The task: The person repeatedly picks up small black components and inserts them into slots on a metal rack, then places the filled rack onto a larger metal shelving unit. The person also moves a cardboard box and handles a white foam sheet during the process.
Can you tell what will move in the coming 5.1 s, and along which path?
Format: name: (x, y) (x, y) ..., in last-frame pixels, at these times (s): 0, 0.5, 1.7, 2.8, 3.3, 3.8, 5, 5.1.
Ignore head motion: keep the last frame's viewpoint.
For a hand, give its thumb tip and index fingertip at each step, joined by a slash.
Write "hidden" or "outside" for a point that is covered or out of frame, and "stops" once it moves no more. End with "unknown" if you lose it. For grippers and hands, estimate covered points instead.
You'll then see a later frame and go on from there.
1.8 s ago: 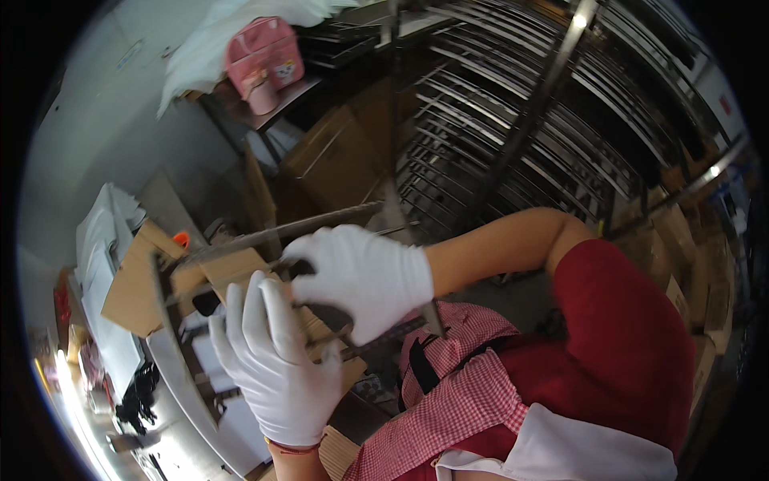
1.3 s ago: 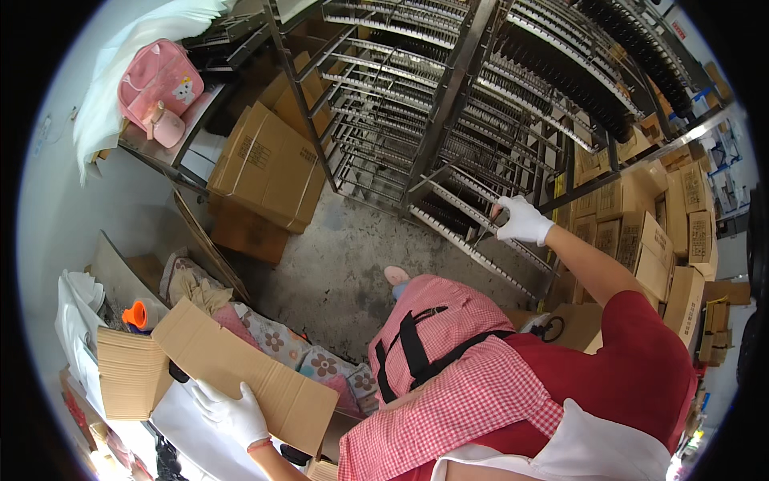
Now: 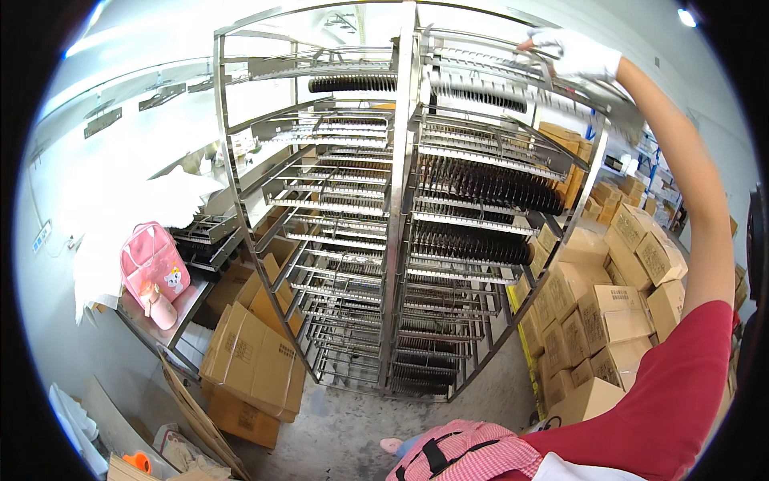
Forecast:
empty slotted metal rack: (523, 75) (504, 79) hidden hidden hidden hidden hidden hidden
open cardboard box with white lining: (168, 473) (168, 473) (168, 473) (168, 473) (168, 473) outside hidden hidden
right hand: (545, 74)/(524, 54) (489, 128)/(492, 112) unknown

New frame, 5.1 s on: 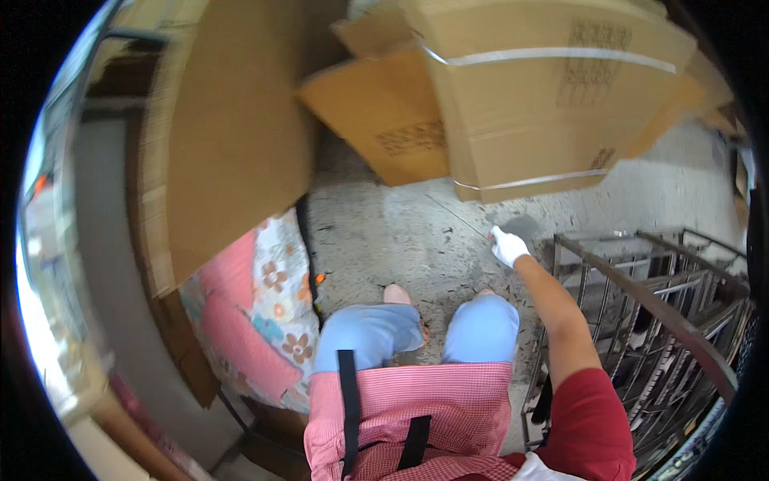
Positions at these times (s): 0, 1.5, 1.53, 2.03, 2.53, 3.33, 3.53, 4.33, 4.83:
open cardboard box with white lining: hidden (129, 429) (130, 434) (141, 450) stops
stack of dark lenses: (113, 441) (113, 441) (113, 441) (113, 441) (113, 441) (116, 441) (121, 446) (149, 480) (152, 476)

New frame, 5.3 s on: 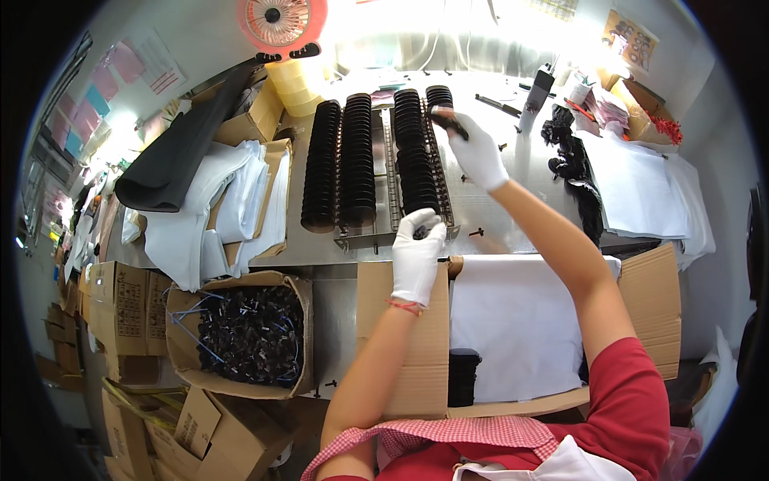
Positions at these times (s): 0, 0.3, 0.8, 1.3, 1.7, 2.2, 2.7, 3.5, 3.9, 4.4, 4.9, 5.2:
stack of dark lenses: (422, 231) (435, 251) (439, 243) (442, 243) (450, 241) (512, 269) (600, 343) (593, 345) stops
stack of dark lenses: (357, 159) (357, 159) (357, 159) (357, 159) (357, 159) (357, 159) (357, 159) (357, 159) (365, 194) (361, 187) (365, 147) (362, 162)
left hand: (433, 220)/(428, 208) (425, 213)/(427, 212) (441, 249)/(439, 231) (450, 251)/(442, 229) (448, 245)/(444, 226) (477, 244)/(491, 231) (554, 328)/(561, 321) (349, 245)/(332, 233) (360, 244)/(357, 234) (362, 249)/(349, 236) (400, 240)/(393, 233) (404, 249)/(405, 232)
right hand: (453, 138)/(441, 121) (441, 194)/(434, 188) (431, 114)/(426, 93) (427, 118)/(430, 113) (451, 89)/(444, 78) (487, 290)/(504, 254) (595, 340)/(591, 325) (444, 274)/(440, 238) (363, 224)/(360, 186) (380, 204)/(358, 183) (378, 170)/(394, 139) (362, 184)/(353, 152)

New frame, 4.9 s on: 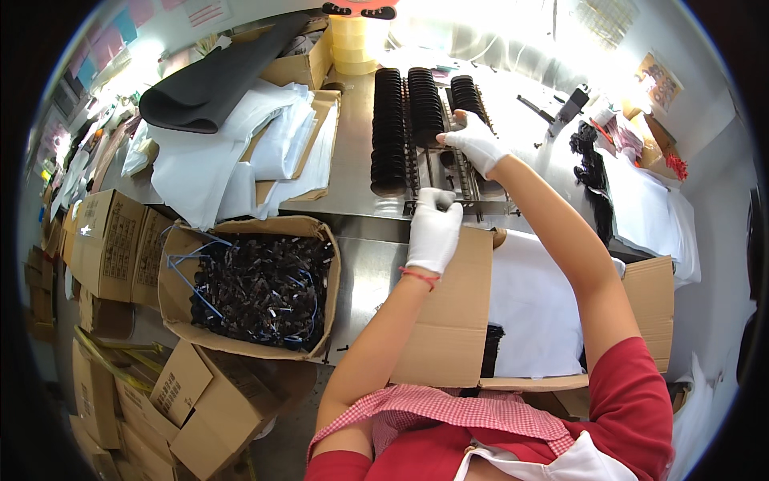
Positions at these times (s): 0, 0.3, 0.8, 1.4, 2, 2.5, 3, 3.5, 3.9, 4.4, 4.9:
slotted metal rack with dark lenses: (439, 144) (432, 144) (436, 155) (436, 155) (436, 155) (436, 155) (436, 155) (436, 155) (439, 147) (429, 144) (423, 135)
stack of dark lenses: (427, 114) (422, 127) (437, 136) (513, 192) (587, 325) (593, 323) stops
stack of dark lenses: (421, 82) (421, 82) (421, 82) (421, 82) (421, 82) (421, 82) (421, 82) (421, 82) (427, 97) (411, 105) (443, 186)
left hand: (453, 205)/(447, 198) (448, 216)/(451, 201) (436, 175)/(440, 167) (478, 186)/(474, 188) (545, 312)/(545, 312) (547, 351)/(543, 366) (433, 337)/(437, 367) (410, 270)/(413, 240) (457, 220)/(458, 198) (462, 216)/(460, 207) (431, 158)/(430, 158)
right hand: (439, 138)/(452, 115) (416, 149)/(410, 117) (441, 151)/(422, 130) (514, 207)/(508, 177) (585, 327)/(589, 319) (544, 343)/(544, 335) (487, 329)/(487, 321) (490, 323)/(497, 305) (424, 114)/(435, 95) (416, 118)/(408, 98) (444, 162)/(430, 150)

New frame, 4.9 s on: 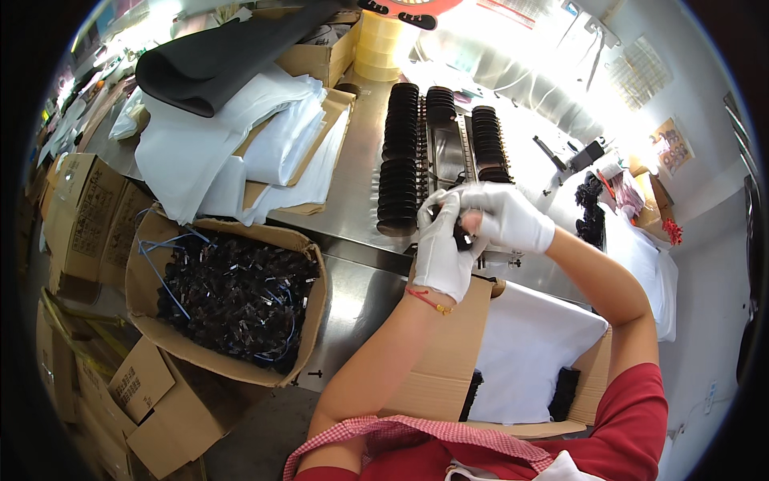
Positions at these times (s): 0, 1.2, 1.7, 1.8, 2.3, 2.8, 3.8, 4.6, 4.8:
slotted metal rack with dark lenses: (447, 166) (447, 166) (446, 178) (444, 177) (452, 182) stops
stack of dark lenses: (463, 234) (467, 234) (476, 262) (477, 261) (459, 249) (557, 337) (578, 363) stops
stack of dark lenses: (400, 158) (400, 158) (400, 158) (400, 158) (400, 158) (400, 158) (369, 185) (390, 209) (403, 256)
left hand: (452, 197)/(448, 194) (459, 197)/(437, 186) (482, 264)/(472, 250) (483, 266)/(472, 253) (480, 247)/(469, 231) (541, 339)/(535, 319) (378, 216)/(360, 173) (390, 229)/(377, 217) (408, 280)/(396, 249)
right hand: (462, 202)/(449, 185) (469, 197)/(451, 171) (429, 100)/(431, 95) (422, 100)/(425, 95) (468, 130)/(459, 113) (549, 341)/(548, 321) (494, 308)/(503, 288) (408, 270)/(453, 209) (391, 275)/(415, 226)

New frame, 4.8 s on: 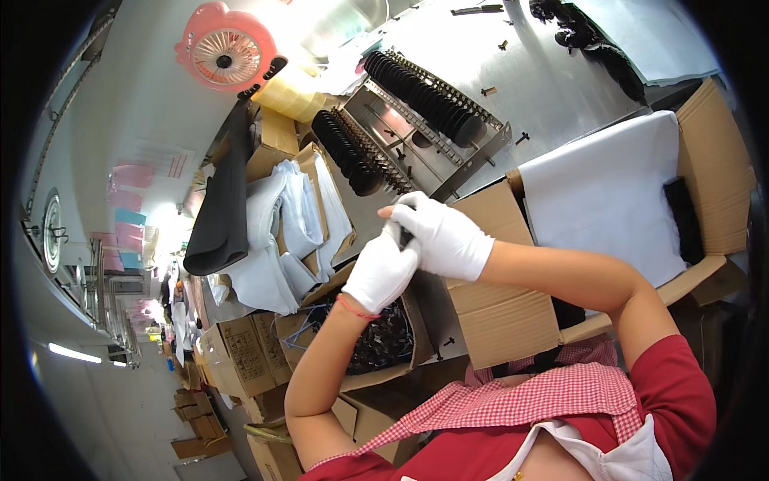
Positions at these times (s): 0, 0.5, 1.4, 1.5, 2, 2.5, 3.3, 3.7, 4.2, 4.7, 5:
stack of dark lenses: (402, 234) (432, 184) (429, 191) (436, 190) (381, 202) (428, 195) (428, 178) (450, 256) (554, 242) (558, 253) (550, 258)
left hand: (420, 247)/(404, 228) (384, 170)/(384, 175) (361, 169)/(341, 159) (373, 162)/(364, 161) (365, 200)/(367, 190) (340, 150)/(317, 134) (319, 145)/(315, 138) (430, 224)/(447, 216) (573, 251)/(573, 218) (590, 240)/(572, 241) (578, 230)/(563, 243)
right hand: (404, 255)/(384, 213) (422, 196)/(408, 170) (425, 207)/(413, 184) (433, 207)/(417, 185) (385, 233)/(366, 172) (425, 213)/(416, 188) (417, 193)/(407, 162) (452, 288)/(433, 218) (565, 290)/(587, 206) (575, 230)/(559, 241) (562, 244)/(551, 241)

